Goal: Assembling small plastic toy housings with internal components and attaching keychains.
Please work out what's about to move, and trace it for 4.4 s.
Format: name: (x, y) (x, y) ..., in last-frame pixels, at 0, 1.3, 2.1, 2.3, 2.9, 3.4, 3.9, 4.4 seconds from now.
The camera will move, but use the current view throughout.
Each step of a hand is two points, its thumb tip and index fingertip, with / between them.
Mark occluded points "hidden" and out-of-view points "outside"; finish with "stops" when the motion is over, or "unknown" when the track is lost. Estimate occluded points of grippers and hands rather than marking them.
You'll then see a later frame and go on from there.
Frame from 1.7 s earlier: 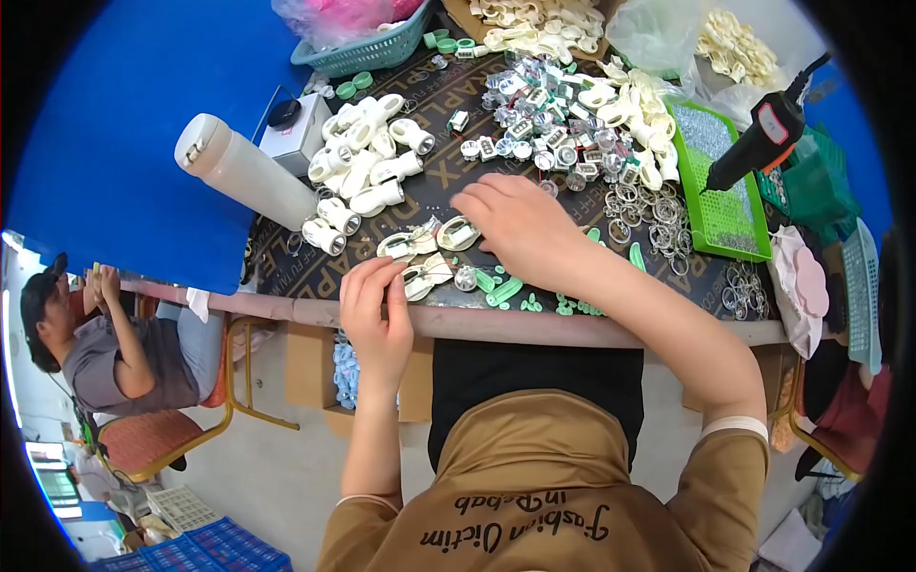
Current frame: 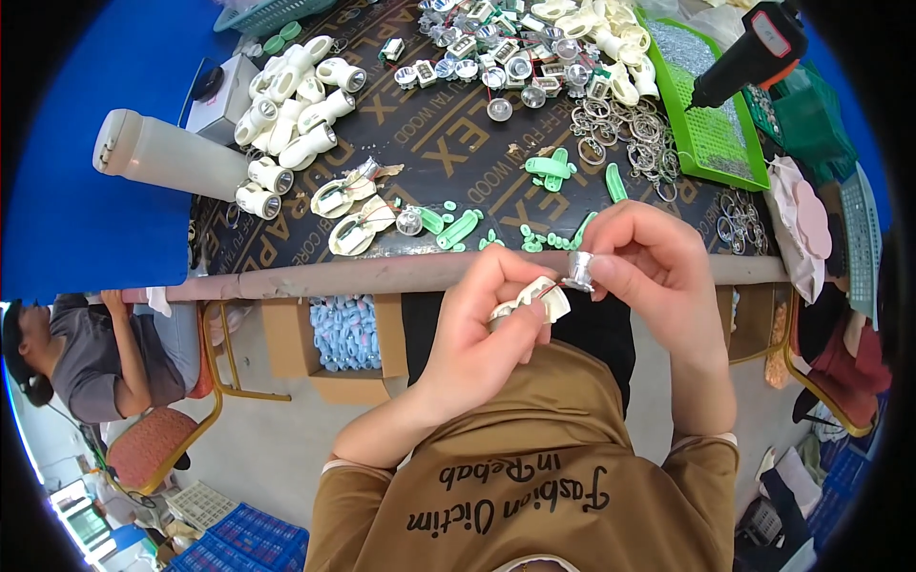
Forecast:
cream flashlight housing with wired reflector: (530, 302) (520, 309) (529, 337) (521, 349) (510, 353) (419, 276) (466, 253) (528, 244)
left hand: (539, 309)/(544, 285) (540, 333)/(519, 274) (538, 355)/(524, 318) (533, 361)/(521, 326) (493, 355)/(504, 312) (397, 310)/(371, 261) (431, 294)/(413, 240) (511, 299)/(498, 255)
right hand: (591, 268)/(592, 265) (551, 297)/(571, 284) (549, 346)/(552, 312) (544, 352)/(543, 327) (603, 280)/(606, 262) (587, 189)/(582, 178) (591, 177)/(589, 173) (573, 282)/(574, 256)

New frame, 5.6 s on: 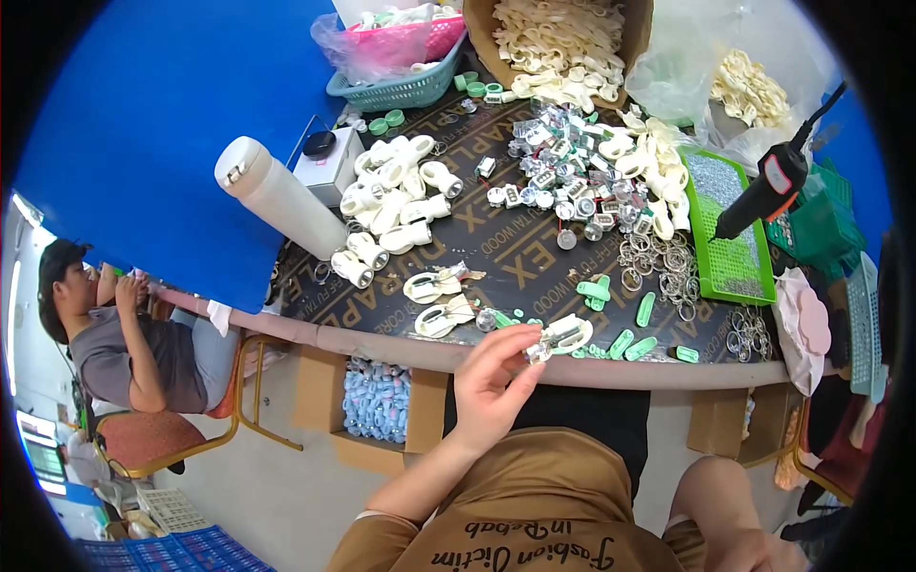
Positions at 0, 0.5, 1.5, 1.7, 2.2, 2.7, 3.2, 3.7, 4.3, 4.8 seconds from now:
cream flashlight housing with wired reflector: (560, 339) (555, 338) (533, 321) (566, 333) (593, 365) (587, 366) (569, 427) (542, 412) (563, 377) (547, 367)
cream housing cover half: hidden hidden (669, 295) (676, 351) (607, 356) (590, 363) (569, 427) (542, 409) (564, 374) (547, 366)
metal key ring with chain: hidden hidden hidden hidden hidden hidden (687, 311) (686, 313) (635, 376) (627, 376)
left hand: (538, 367)/(535, 334) (530, 367)/(527, 335) (506, 357)/(499, 320) (535, 367)/(529, 321) (568, 396)/(553, 332) (565, 394)/(554, 339) (570, 424)/(580, 365) (566, 435)/(569, 405) (588, 381)/(584, 351) (579, 384)/(566, 343)

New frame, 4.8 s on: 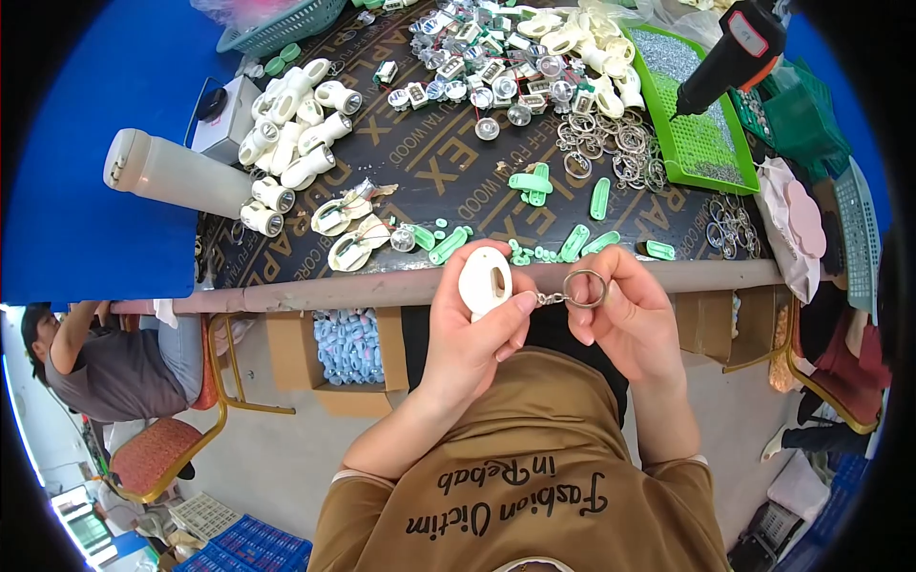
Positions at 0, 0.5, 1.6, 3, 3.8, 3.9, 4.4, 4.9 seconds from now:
cream flashlight housing with wired reflector: (485, 283) (493, 288) (496, 346) (504, 356) (508, 357) (508, 357) (526, 333) (535, 330)
cream housing cover half: (485, 282) (493, 291) (493, 352) (503, 360) (505, 361) (506, 361) (525, 335) (535, 330)
metal key ring with chain: (582, 289) (563, 315) (596, 370) (603, 373) (599, 376) (596, 375) (580, 337) (544, 342)
left hand: (528, 300)/(506, 251) (531, 314)/(516, 254) (488, 389)/(530, 283) (481, 369)/(519, 309) (503, 379)/(524, 317) (504, 373)/(523, 318) (551, 375)/(521, 300) (530, 349)/(519, 305)
right hand: (617, 286)/(593, 284) (526, 322)/(537, 300) (546, 354)/(554, 334) (552, 349)/(553, 336) (547, 355)/(553, 344) (546, 351)/(551, 338) (530, 353)/(528, 301) (539, 355)/(544, 301)

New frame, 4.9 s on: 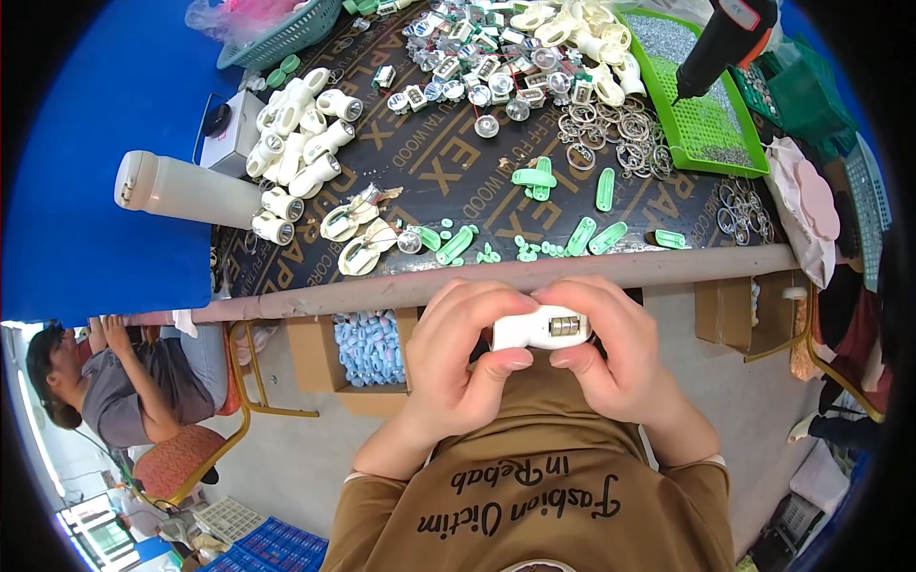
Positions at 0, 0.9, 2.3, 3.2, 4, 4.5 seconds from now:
cream flashlight housing with wired reflector: (540, 327) (548, 306) hidden hidden (273, 212) (273, 212)
cream housing cover half: (540, 327) (545, 308) hidden hidden hidden hidden
metal key ring with chain: (550, 339) (488, 345) hidden hidden hidden hidden
cream housing half shell: hidden hidden hidden hidden (624, 72) (517, 306)
left hand: (535, 347)/(523, 304) (544, 345)/(543, 279) (278, 188)/(253, 158) (337, 152)/(298, 117) (324, 213)/(316, 191) (519, 331)/(501, 266)
right hand: (546, 353)/(547, 298) (572, 320)/(549, 271) (562, 305)/(558, 262) (600, 58)/(595, 43) (631, 79)/(622, 67) (532, 341)/(524, 314)

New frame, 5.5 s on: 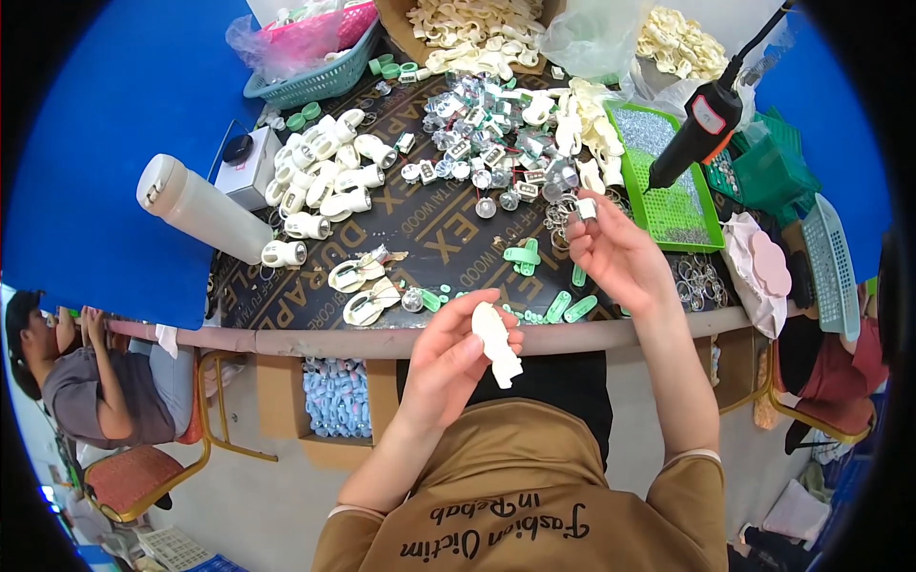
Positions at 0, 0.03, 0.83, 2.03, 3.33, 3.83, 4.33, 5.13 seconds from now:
cream housing half shell: (495, 343) (497, 341) (555, 311) hidden (520, 365) (510, 389) (472, 393) (454, 335)
battery module with wired reflector: (585, 209) (589, 207) (586, 274) (542, 349) (526, 358) (517, 382) (472, 406) (460, 349)
left hand: (474, 339)/(489, 292) (477, 335)/(492, 288) (549, 321)/(542, 261) unknown
right hand: (602, 205)/(582, 189) (605, 208)/(585, 192) (590, 295)/(595, 268) (551, 372)/(555, 345) (528, 382)/(534, 347) (528, 392)/(534, 368) (554, 377)/(557, 359) (564, 318)/(561, 316)

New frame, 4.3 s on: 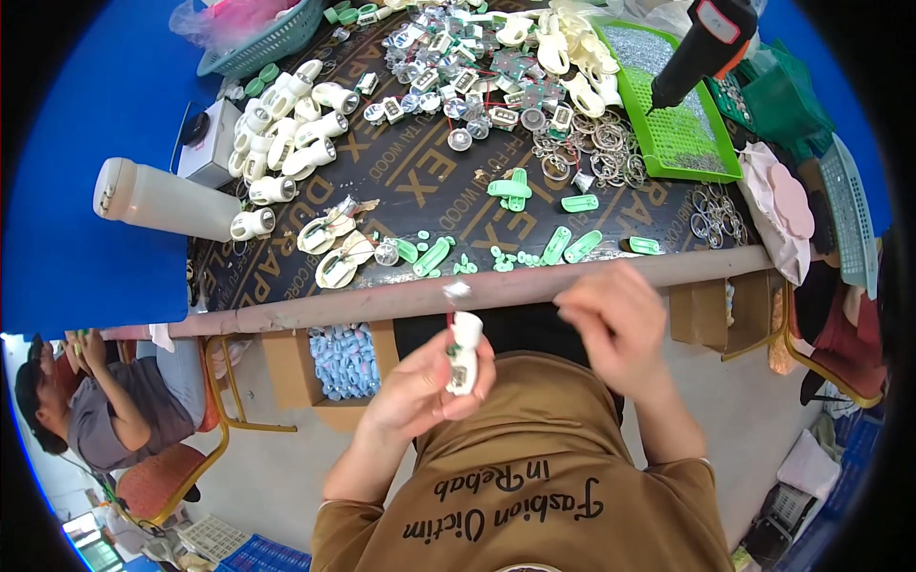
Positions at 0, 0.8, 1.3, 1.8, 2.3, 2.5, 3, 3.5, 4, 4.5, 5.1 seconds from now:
cream housing half shell: (462, 353) (433, 289) (472, 278) (477, 274) (481, 276) (483, 278) (504, 299) (499, 299) (487, 294) (483, 299) (487, 322)
battery module with wired reflector: (459, 372) (439, 307) (477, 298) (486, 294) (485, 295) (484, 294) (492, 303) (491, 306) (485, 301) (477, 313) (477, 337)
left hand: (436, 355)/(491, 348) (414, 303)/(454, 261) (448, 289)/(493, 250) (469, 293)/(491, 249) (470, 285)/(499, 250) (471, 293)/(494, 254) (493, 326)/(513, 274) (503, 311)/(520, 288) (495, 294)/(507, 292) (496, 316)/(480, 274) (504, 339)/(477, 293)
right hand: (557, 329)/(558, 309) (565, 257)/(562, 255) (560, 256)/(550, 246) (557, 256)/(556, 247) (555, 270)/(561, 263) (554, 270)/(562, 264) (515, 226)/(522, 230) (544, 263)/(543, 261) (531, 293)/(528, 281) (519, 294)/(517, 284) (511, 328)/(534, 302)

